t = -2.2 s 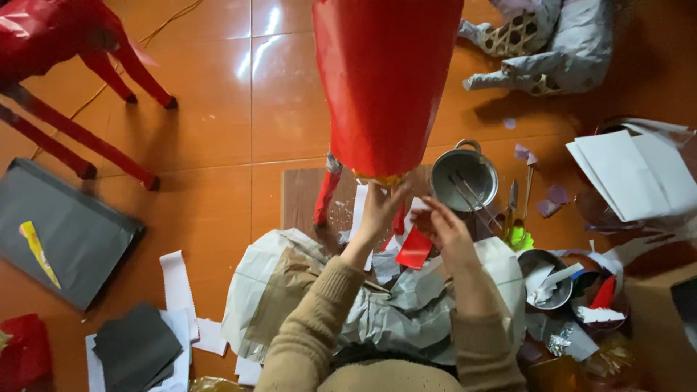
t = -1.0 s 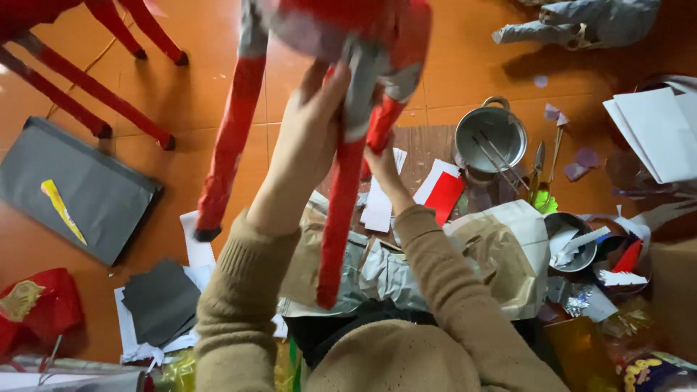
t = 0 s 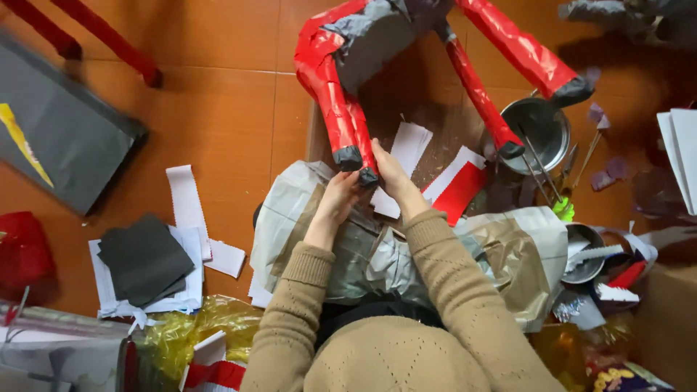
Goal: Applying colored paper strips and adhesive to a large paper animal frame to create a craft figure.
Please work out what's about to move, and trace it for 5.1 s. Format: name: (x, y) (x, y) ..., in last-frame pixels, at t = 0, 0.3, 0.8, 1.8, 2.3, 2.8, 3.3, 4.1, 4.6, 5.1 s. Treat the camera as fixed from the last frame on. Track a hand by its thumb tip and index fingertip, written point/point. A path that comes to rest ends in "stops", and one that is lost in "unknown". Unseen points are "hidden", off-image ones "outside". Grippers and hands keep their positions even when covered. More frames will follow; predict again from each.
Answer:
red paper horse figure: (376, 38) (370, 41) (365, 40) (379, 20) (380, 25) (365, 43) (367, 38) stops
red paper strip with white back: (458, 194) (458, 194) (458, 194) (458, 194) (458, 194) (467, 186) (432, 195) (405, 223) (404, 205) (408, 188)
thin glue brush: (539, 163) (539, 163) (539, 163) (539, 163) (539, 163) (539, 163) (539, 163) (502, 179) (527, 169) (431, 220)
left hand: (357, 171)/(358, 168) (357, 172)/(358, 167) (358, 170)/(357, 165) (357, 161)/(354, 157) (346, 156)/(346, 159) (347, 161)/(350, 164) (383, 196)/(379, 180) (410, 206)/(403, 198) (390, 188)/(397, 175) (404, 207)/(406, 167)
right hand: (375, 138)/(366, 147) (365, 169)/(376, 146) (365, 167)/(377, 139) (450, 223)/(447, 204) (518, 239)/(518, 225) (446, 208)/(447, 210) (434, 210)/(432, 207) (497, 192)/(501, 182) (533, 191)/(525, 180) (459, 250)/(448, 235)

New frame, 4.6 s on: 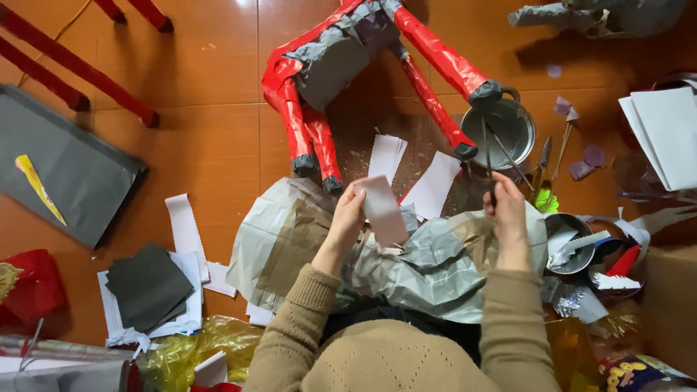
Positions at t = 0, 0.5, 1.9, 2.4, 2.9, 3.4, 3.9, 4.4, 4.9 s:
red paper horse figure: (332, 60) (332, 60) (332, 60) (332, 60) (332, 60) (332, 60) (329, 82) (324, 82) (324, 84)
red paper strip with white back: (382, 210) (383, 194) (373, 179) (389, 208) (367, 210) (346, 170) (352, 174) stops
thin glue brush: (489, 163) (402, 219) (404, 234) (519, 144) (506, 160) stops
left hand: (364, 193)/(369, 182) (377, 209)/(375, 172) (360, 174)/(365, 172) (371, 195)/(393, 198) (349, 207)/(368, 217) (312, 207)/(319, 196) (328, 198)/(319, 180) (325, 168)/(330, 176) (333, 183)/(327, 185)
right hand: (500, 183)/(491, 175) (435, 246)/(423, 232) (441, 267)/(428, 251) (527, 168)/(526, 163) (364, 195)/(350, 193) (342, 171)/(345, 172) (346, 173)/(350, 174) (351, 175)/(355, 180) (352, 173)/(354, 178)

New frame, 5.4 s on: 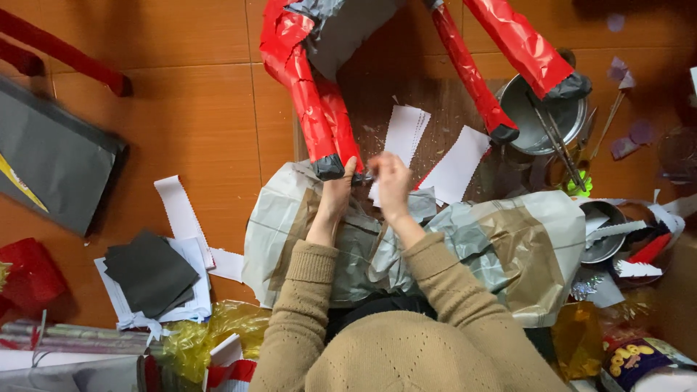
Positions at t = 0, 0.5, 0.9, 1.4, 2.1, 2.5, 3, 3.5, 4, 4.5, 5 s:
red paper horse figure: (343, 30) (337, 28) (338, 28) (342, 20) (356, 12) (357, 9) outside (346, 3) outside outside (352, 4)
red paper strip with white back: (357, 166) (365, 144) hidden hidden hidden hidden hidden hidden hidden hidden hidden
left hand: (352, 153)/(346, 154) (346, 155)/(352, 154) (334, 145)/(352, 145) (315, 159)/(308, 159) (346, 149)/(338, 139) (353, 147)/(328, 129) (328, 137)/(309, 120) (339, 144)/(324, 135) (356, 150)/(335, 133) (330, 117)/(353, 128) (349, 179)/(402, 181)
right hand: (380, 157)/(369, 166) (333, 137)/(355, 118) (330, 152)/(338, 140) (329, 139)/(337, 133) (326, 147)/(345, 112) (334, 145)/(351, 114) (329, 152)/(339, 127) (305, 150)/(312, 134) (393, 149)/(386, 149) (404, 153)/(386, 152) (406, 99)/(384, 115)

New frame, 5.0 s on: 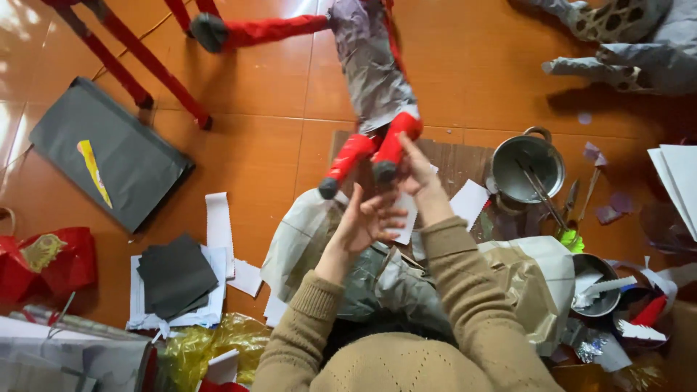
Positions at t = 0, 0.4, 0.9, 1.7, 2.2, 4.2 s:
red paper horse figure: (372, 65) (385, 72) (379, 58) stops
crumpled pale paper scrap: (153, 323) (153, 323) (153, 323) (153, 323) (69, 269) (670, 277)
printed white paper sheet: (213, 296) (213, 296) (213, 296) (213, 296) (169, 297) (309, 325)
left hand: (354, 184)/(398, 194) (303, 248)/(327, 242) (188, 337)/(179, 338) (188, 309)/(196, 314) (90, 300)/(106, 295) (238, 342)/(244, 330)
right hand: (405, 129)/(387, 144) (411, 136)/(427, 135) (435, 186)/(439, 173) (475, 227)/(470, 220) (458, 223)/(451, 217) outside

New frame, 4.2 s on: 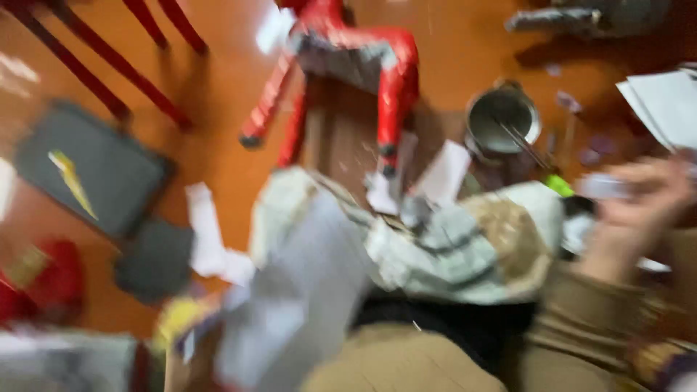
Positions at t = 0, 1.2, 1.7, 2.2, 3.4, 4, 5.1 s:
crumpled pale paper scrap: (604, 187) (334, 245) (425, 189) (633, 150) (559, 61) (529, 112) (629, 147)
printed white paper sheet: (294, 294) (234, 252) hidden hidden hidden hidden hidden
purple paper scrap: (596, 150) (596, 150) (596, 150) (596, 150) hidden hidden (583, 161)
small folded lilac paper scrap: (567, 102) (567, 102) (567, 102) (567, 102) (544, 90) hidden hidden
left hand: (224, 310)/(230, 299) (196, 305)/(202, 283) unknown
right hand: (673, 159)/(652, 168) (356, 261)/(349, 264) (436, 209)/(436, 190) (616, 172)/(614, 177) (572, 63)/(562, 69) (534, 126)/(535, 117) (590, 150)/(600, 146)

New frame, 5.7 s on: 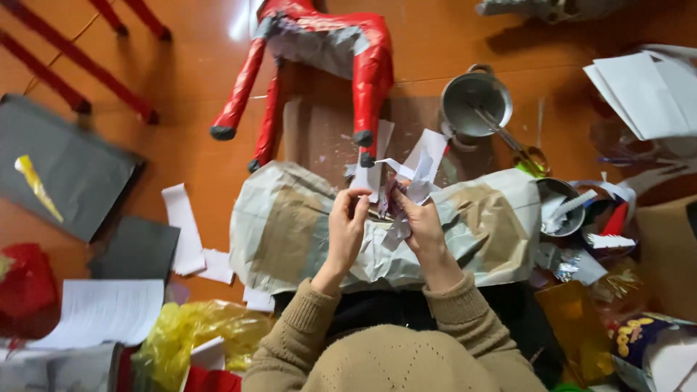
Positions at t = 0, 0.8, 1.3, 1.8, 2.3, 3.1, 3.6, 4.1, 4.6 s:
red paper horse figure: (321, 44) (321, 44) (321, 44) (321, 44) (311, 40) (290, 119) stops
crumpled pale paper scrap: (405, 185) (341, 200) (331, 205) (334, 211) (244, 224) (287, 183) (341, 187) hidden hidden
left hand: (368, 197)/(372, 193) (332, 199)/(343, 199) (328, 197)/(329, 195) (344, 209)/(343, 212) (245, 221)/(258, 208) (286, 204)/(277, 190) (340, 195)/(340, 176) (346, 199)/(341, 193) (334, 167)/(336, 157)
right hand: (390, 187)/(397, 181) (346, 223)/(347, 207) (341, 236)/(337, 227) (332, 226)/(345, 215) (365, 140)/(342, 108) (398, 201)/(407, 174) (391, 214)/(401, 187) stops

